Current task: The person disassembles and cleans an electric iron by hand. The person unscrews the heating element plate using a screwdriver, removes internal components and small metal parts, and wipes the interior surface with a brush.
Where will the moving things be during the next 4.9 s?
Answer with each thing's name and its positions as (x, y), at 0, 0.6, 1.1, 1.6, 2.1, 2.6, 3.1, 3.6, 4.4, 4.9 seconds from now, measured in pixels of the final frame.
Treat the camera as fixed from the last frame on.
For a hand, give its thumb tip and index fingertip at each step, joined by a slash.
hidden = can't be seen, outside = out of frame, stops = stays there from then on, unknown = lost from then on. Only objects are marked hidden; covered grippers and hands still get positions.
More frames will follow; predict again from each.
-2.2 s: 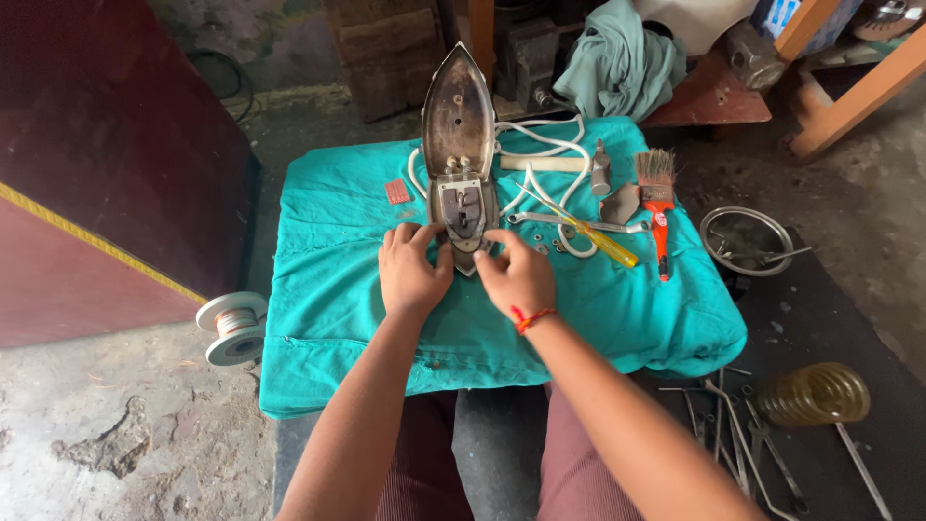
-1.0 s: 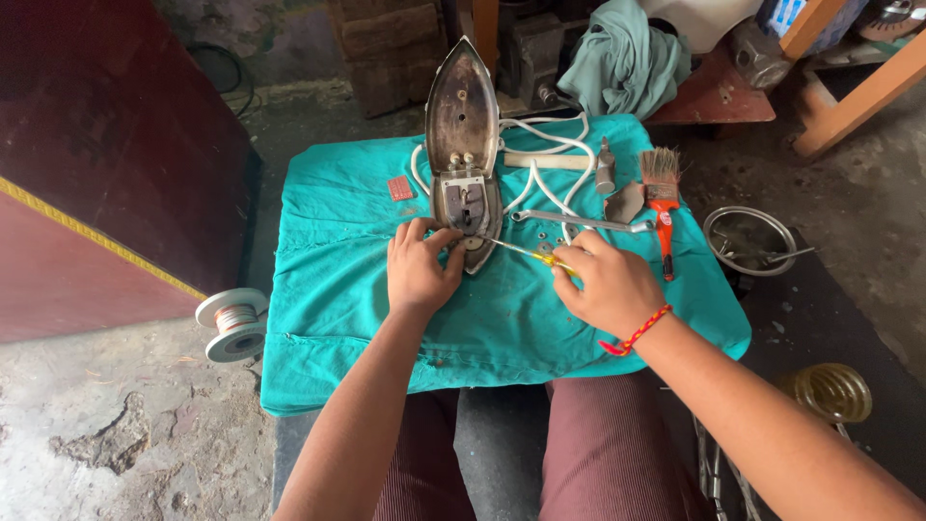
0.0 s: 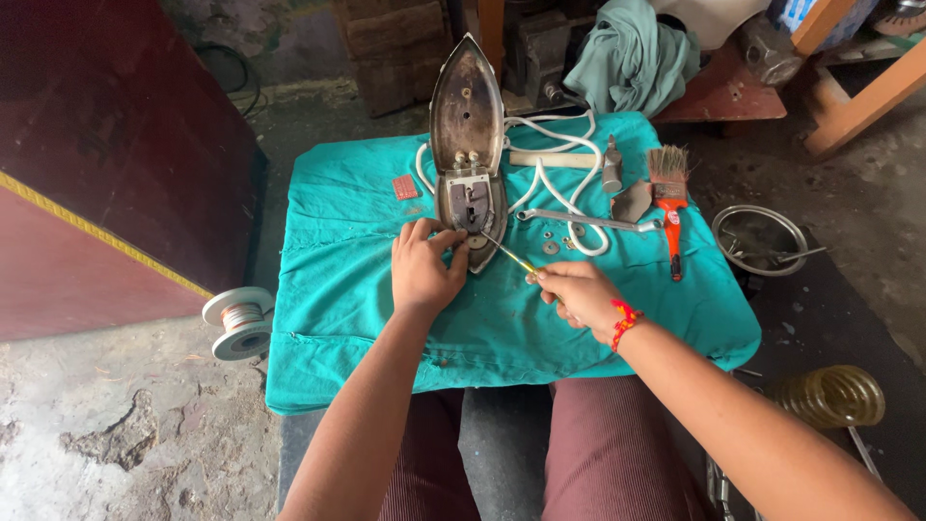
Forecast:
yellow-handled screwdriver: (535, 272) (537, 265) (537, 264) (534, 260) (543, 266) (575, 255) (598, 269) stops
left hand: (464, 246)/(464, 235) (465, 251)/(464, 231) (470, 250)/(466, 221) (470, 248)/(468, 220) (471, 249)/(468, 224) (471, 249)/(468, 223) (473, 250)/(468, 223) (472, 253)/(472, 219) (468, 253)/(467, 216) (468, 252)/(471, 211)
right hand: (542, 279)/(531, 287) (541, 271)/(530, 276) (542, 272)/(533, 275) (541, 267)/(527, 272) (549, 274)/(539, 275) (582, 267)/(583, 249) (485, 217)/(478, 207) (489, 210)/(487, 200) (479, 214)/(476, 199) (479, 179)/(478, 171)

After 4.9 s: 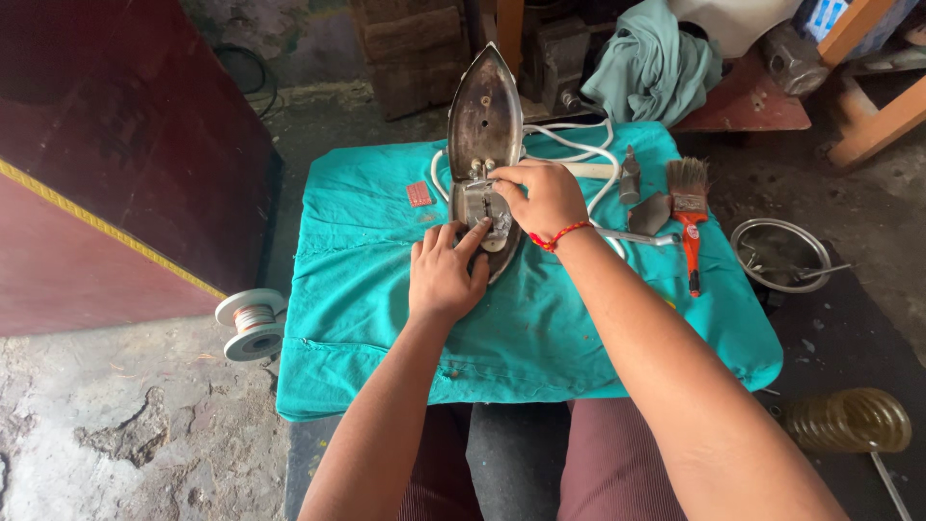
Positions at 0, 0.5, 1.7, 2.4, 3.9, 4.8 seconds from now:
flat heating element plate: (486, 211) (487, 208) (480, 200) (480, 200) (479, 204) (480, 172)
left hand: (483, 259)/(486, 218) (483, 259)/(486, 218) (481, 257)/(483, 219) (482, 257)/(484, 218) (478, 248)/(464, 230) (463, 251)/(449, 201)
right hand: (496, 186)/(494, 177) (495, 169)/(496, 160) (490, 147)/(502, 151) (510, 204)/(497, 180) (516, 208)/(495, 173) (497, 206)/(506, 181)

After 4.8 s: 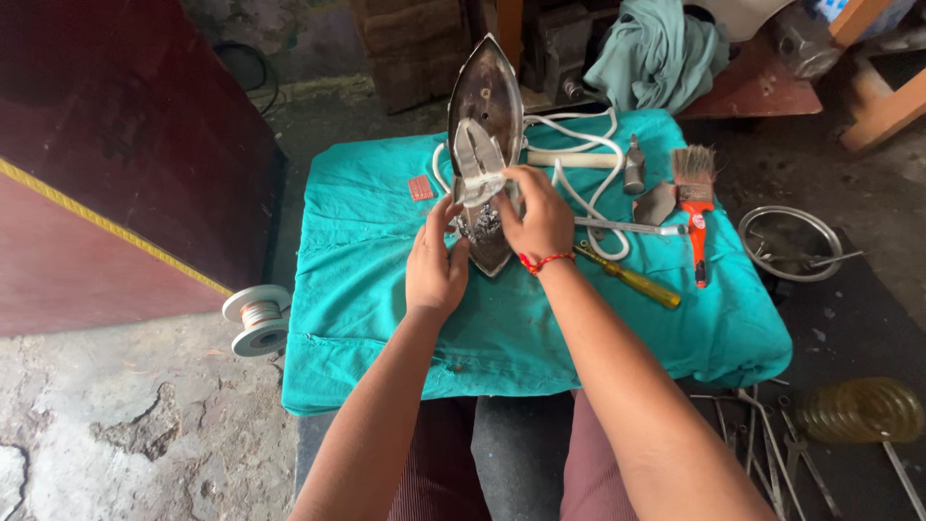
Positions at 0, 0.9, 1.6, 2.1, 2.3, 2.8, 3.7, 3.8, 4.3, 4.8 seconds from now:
flat heating element plate: (477, 164) (476, 155) (475, 163) (481, 205) (482, 204) (492, 191) (482, 203) stops
left hand: (462, 244)/(447, 194) (462, 248)/(442, 184) (464, 245)/(449, 198) (472, 246)/(473, 231) (472, 242)/(457, 220) (467, 241)/(453, 214) (473, 242)/(472, 217) stops
right hand: (496, 198)/(505, 173) (499, 200)/(498, 185) (513, 200)/(511, 184) (507, 213)/(495, 161) (503, 210)/(492, 198) (510, 196)/(508, 181) (515, 213)/(499, 201) (513, 208)/(500, 199) (501, 202)/(501, 199) (491, 201)/(500, 201)

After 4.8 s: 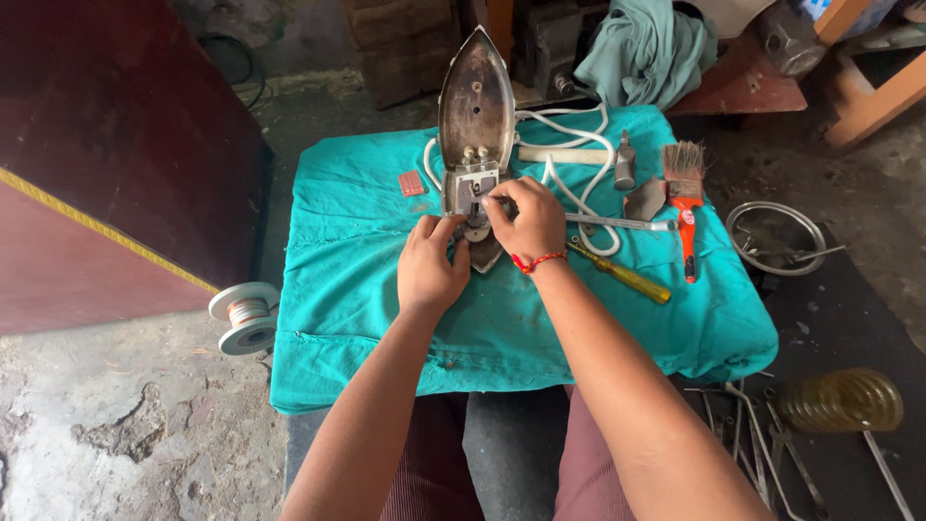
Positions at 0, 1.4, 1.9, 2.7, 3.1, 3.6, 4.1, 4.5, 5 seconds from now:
right hand: (485, 198)/(494, 198) (468, 155)/(492, 161) (472, 151)/(495, 159) (476, 158)/(486, 154) (493, 154)/(476, 150) (499, 175)/(475, 152) (502, 176)/(482, 150) (503, 186)/(474, 153) (500, 189)/(477, 152)

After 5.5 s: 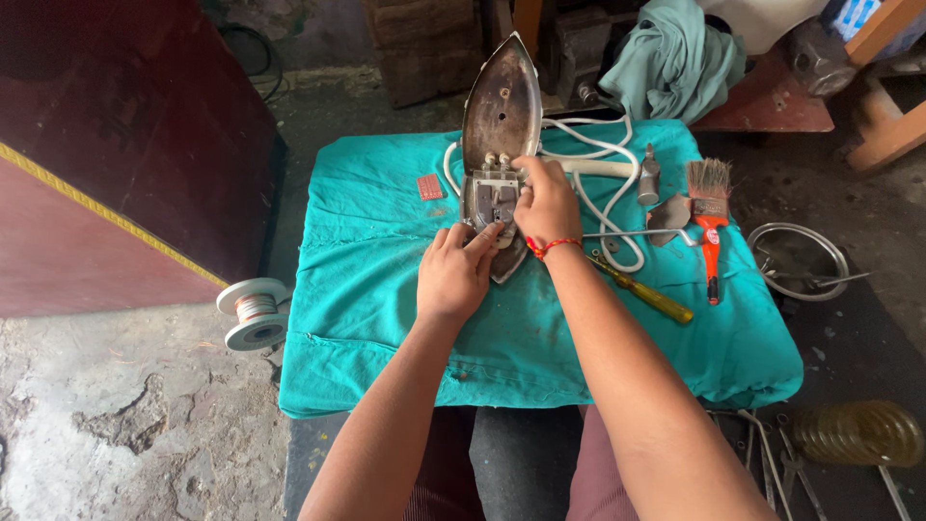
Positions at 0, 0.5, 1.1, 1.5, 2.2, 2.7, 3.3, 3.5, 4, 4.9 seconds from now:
steel ring wrench: (621, 233) (626, 241) (625, 240) (627, 258) (631, 283) (633, 283) (633, 283) (633, 283) (633, 283) (651, 289)
right hand: (529, 190)/(518, 163) (547, 176)/(541, 165) (509, 187)/(491, 157) (508, 185)/(487, 159) (507, 181)/(485, 158) (506, 178)/(482, 160) (508, 185)/(495, 160) (505, 178)/(480, 157) (512, 186)/(497, 158) (525, 194)/(527, 181)

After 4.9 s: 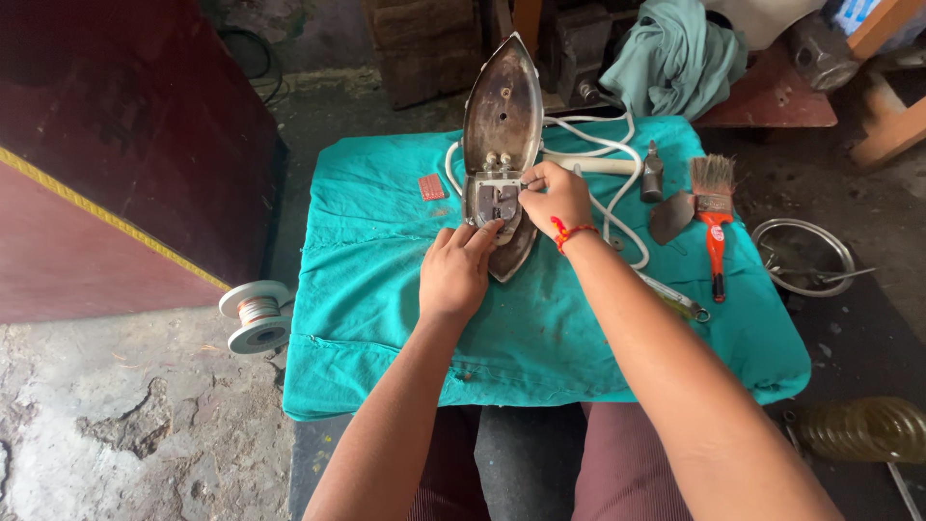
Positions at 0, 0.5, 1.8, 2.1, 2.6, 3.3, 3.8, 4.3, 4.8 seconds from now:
flat heating element plate: (496, 205) (497, 203) (491, 203) (491, 204) (490, 203) (493, 204) (499, 201) (530, 149) (521, 165)
steel ring wrench: (653, 285) (646, 282) (609, 264) (609, 269) (612, 272) (615, 274) (618, 276) hidden hidden
left hand: (492, 245)/(499, 221) (490, 245)/(480, 219) (488, 244)/(493, 226) (488, 246)/(493, 228) (489, 246)/(493, 229) (489, 246)/(494, 229) (494, 248)/(489, 226) (494, 243)/(470, 217) (491, 244)/(471, 222)
right hand: (525, 192)/(527, 179) (521, 217)/(508, 209) (506, 176)/(513, 164) (503, 176)/(512, 157) (487, 173)/(494, 167) (514, 183)/(504, 169) (516, 231)/(501, 215) (561, 151)/(563, 136) (549, 159)/(553, 146)

